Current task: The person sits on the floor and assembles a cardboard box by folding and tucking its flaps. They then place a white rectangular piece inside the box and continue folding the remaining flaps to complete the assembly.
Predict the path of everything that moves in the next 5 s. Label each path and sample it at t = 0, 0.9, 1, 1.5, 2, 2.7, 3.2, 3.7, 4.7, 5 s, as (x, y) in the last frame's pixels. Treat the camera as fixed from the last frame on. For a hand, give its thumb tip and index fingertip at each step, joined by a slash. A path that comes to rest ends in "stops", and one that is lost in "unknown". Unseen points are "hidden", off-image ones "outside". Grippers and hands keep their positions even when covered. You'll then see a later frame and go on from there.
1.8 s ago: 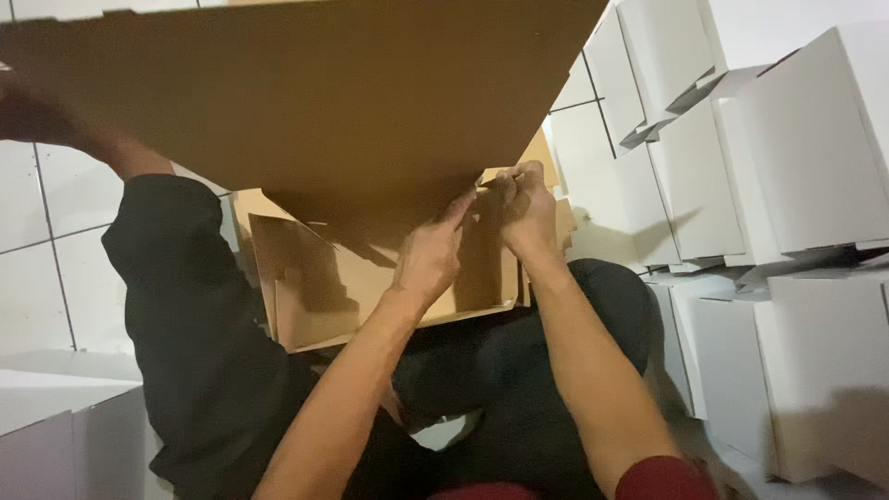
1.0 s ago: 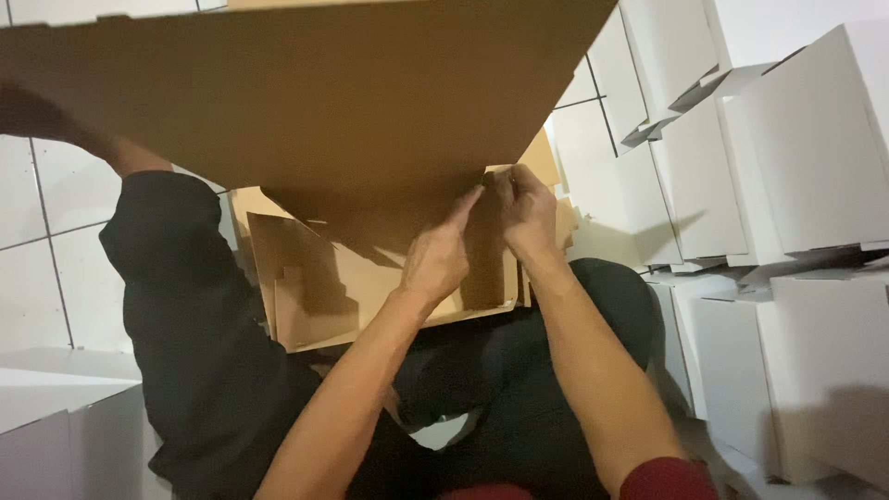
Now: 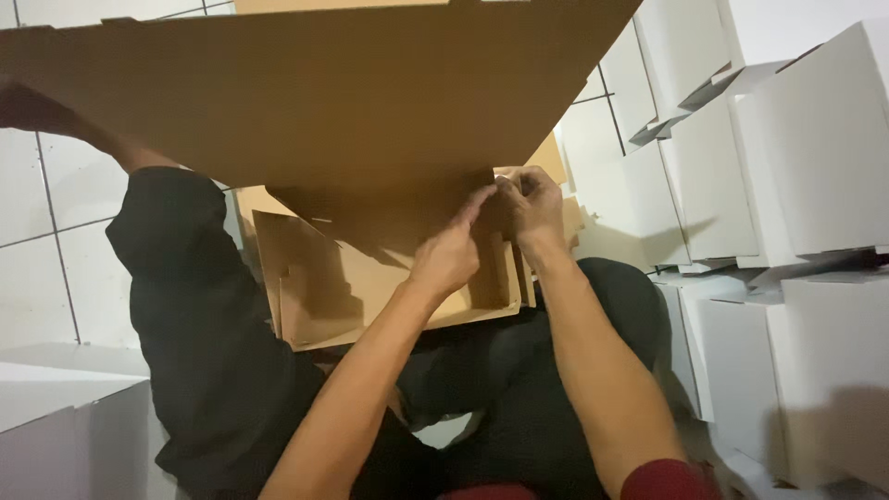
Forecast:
brown and white cardboard box: (388, 201) (380, 211) (383, 210) (416, 194) (419, 192) (403, 195) (395, 207) (400, 204) (416, 199) (416, 199)
left hand: (464, 245)/(486, 181) (501, 250)/(479, 195) (488, 265)/(465, 204) (297, 270)/(228, 240) (332, 263)/(296, 234) (314, 266)/(285, 227) (298, 265)/(274, 229) (292, 259)/(261, 212) (307, 223)/(299, 222) (306, 222)/(302, 223)
right hand: (498, 179)/(506, 186) (476, 197)/(470, 200) (485, 195)/(478, 196) (513, 189)/(514, 166) (524, 166)/(529, 170) (493, 184)/(513, 162) (484, 212)/(494, 175) (351, 233)/(374, 251) (366, 238)/(378, 250) (355, 243)/(374, 254)

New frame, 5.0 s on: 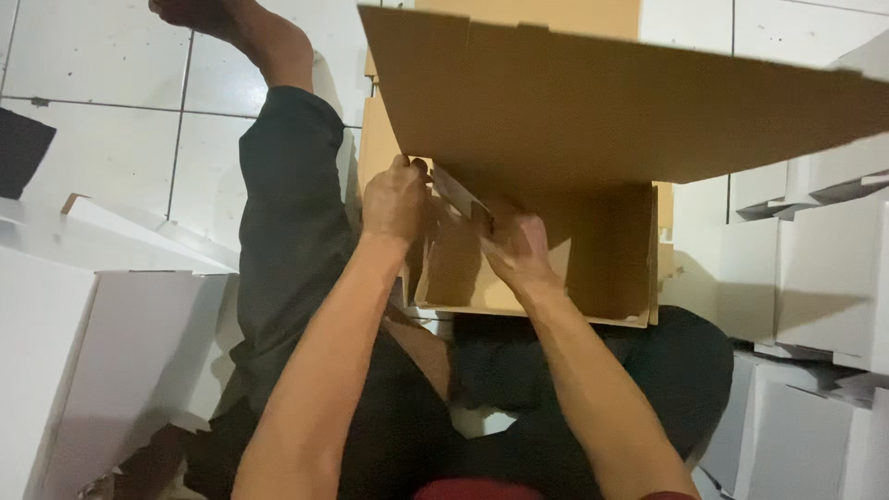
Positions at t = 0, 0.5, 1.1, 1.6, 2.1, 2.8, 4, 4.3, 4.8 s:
right hand: (477, 215)/(492, 231) (474, 212)/(489, 226) (476, 218)/(494, 240) (470, 211)/(480, 223) (459, 215)/(463, 224) (466, 221)/(468, 227) (466, 219)/(463, 217) (461, 218)/(467, 237) (459, 225)/(460, 227)

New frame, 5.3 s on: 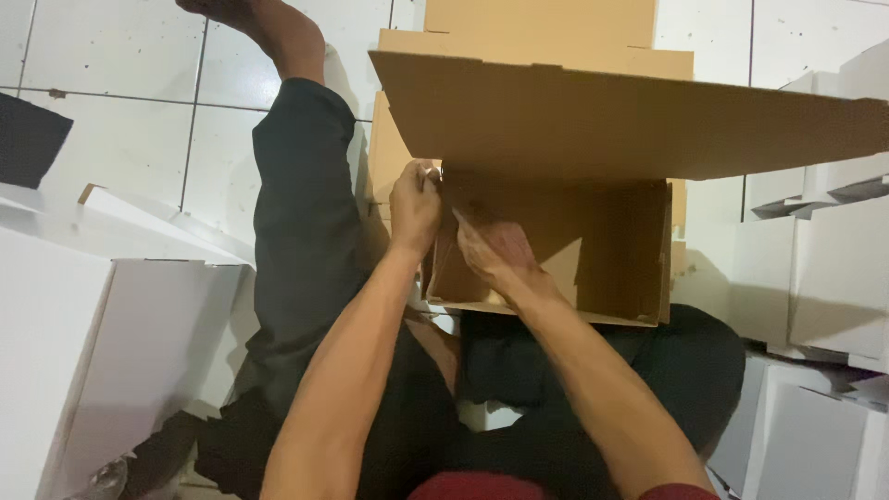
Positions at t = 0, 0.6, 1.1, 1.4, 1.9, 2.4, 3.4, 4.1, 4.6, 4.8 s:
brown and white cardboard box: (551, 196) (553, 200) (554, 198) (555, 198) (554, 201) (552, 198) (558, 195) (554, 182) (547, 164) (549, 154)
left hand: (429, 177)/(436, 174) (425, 181)/(424, 176) (432, 176)/(435, 186) (432, 179)/(424, 174) (450, 180)/(452, 177) (444, 196)/(446, 182) (454, 249)/(426, 191) (460, 232)/(452, 177) (460, 201)/(438, 163) (426, 165)/(372, 125)
right hand: (457, 222)/(462, 235) (466, 232)/(480, 246) (458, 228)/(467, 240) (465, 230)/(469, 234) (466, 254)/(477, 254) (460, 256)/(475, 254) (459, 239)/(475, 255) (634, 250)/(636, 231) (646, 222)/(658, 219) (665, 222)/(676, 214)

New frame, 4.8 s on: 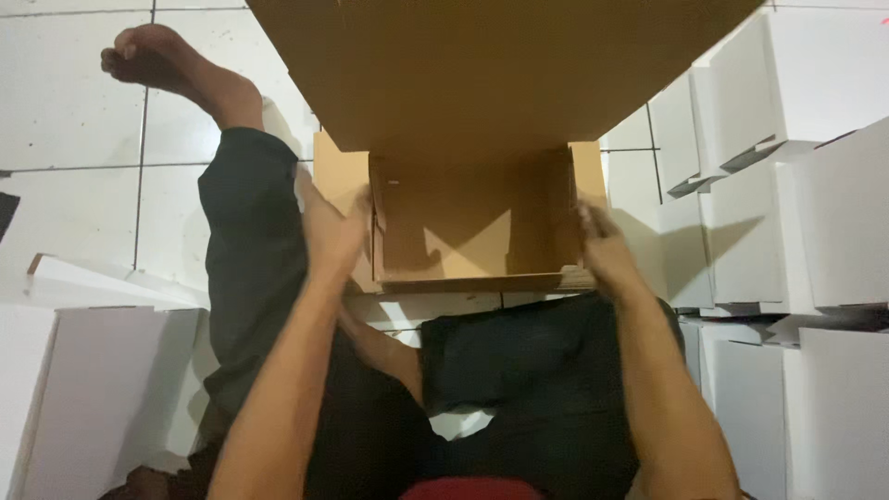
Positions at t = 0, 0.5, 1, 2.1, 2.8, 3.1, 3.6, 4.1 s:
left hand: (357, 189)/(304, 159) (365, 130)/(329, 147) (347, 163)/(350, 139) (345, 157)/(351, 153) (353, 135)/(365, 123) (348, 136)/(361, 123) (336, 161)/(356, 148) (342, 147)/(369, 120)
right hand: (578, 211)/(591, 204) (618, 132)/(639, 136) (589, 174)/(605, 156) (600, 129)/(607, 151) (607, 143)/(607, 158) (612, 146)/(615, 160) (625, 149)/(613, 159) (627, 158)/(609, 171)

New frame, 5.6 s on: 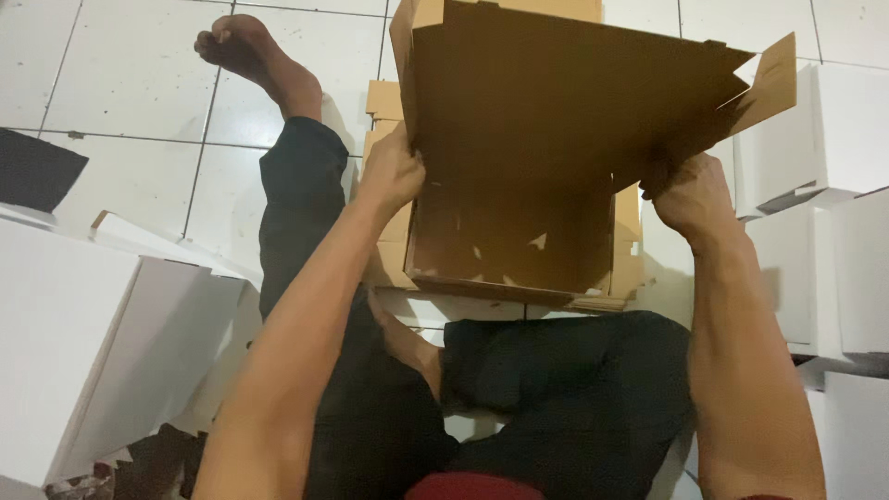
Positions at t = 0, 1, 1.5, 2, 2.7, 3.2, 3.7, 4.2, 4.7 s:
brown and white cardboard box: (518, 172) (518, 176) (517, 176) (517, 175) (518, 175) (518, 177) (521, 195) stops
left hand: (410, 152)/(429, 131) (403, 159)/(430, 125) (420, 157)/(424, 136) (406, 158)/(421, 157) (419, 163)/(417, 161) (402, 164)/(421, 168) (405, 215)/(409, 201) (404, 213)/(409, 195) (421, 215)/(416, 193)

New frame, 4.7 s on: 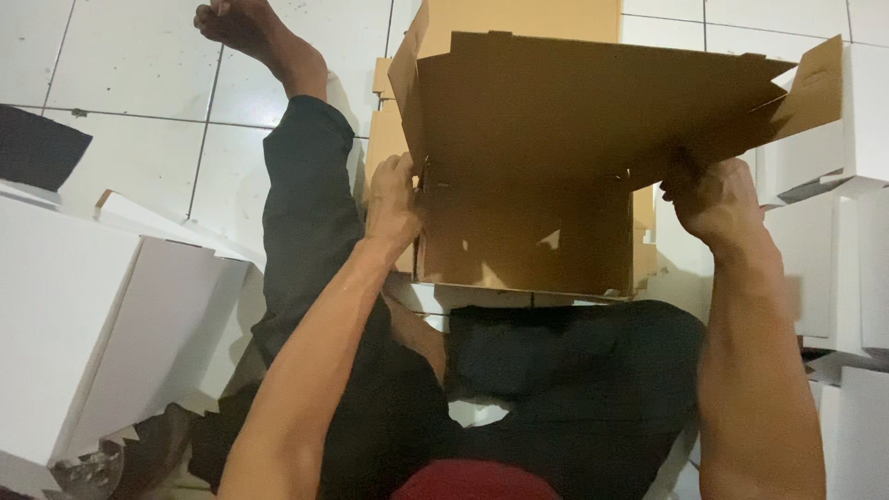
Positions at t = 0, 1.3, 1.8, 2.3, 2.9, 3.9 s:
brown and white cardboard box: (531, 175) (533, 177) (533, 177) (533, 182) (533, 184) (533, 201)
left hand: (427, 196)/(422, 173) (417, 180)/(428, 177) (415, 179)/(416, 190) (416, 195)/(427, 185) (423, 189)/(422, 179) (417, 187)/(424, 199)
right hand: (678, 177)/(670, 188) (682, 178)/(673, 189) (677, 172)/(672, 191) (678, 182)/(672, 196) (688, 191)/(675, 193) (674, 184)/(663, 208)

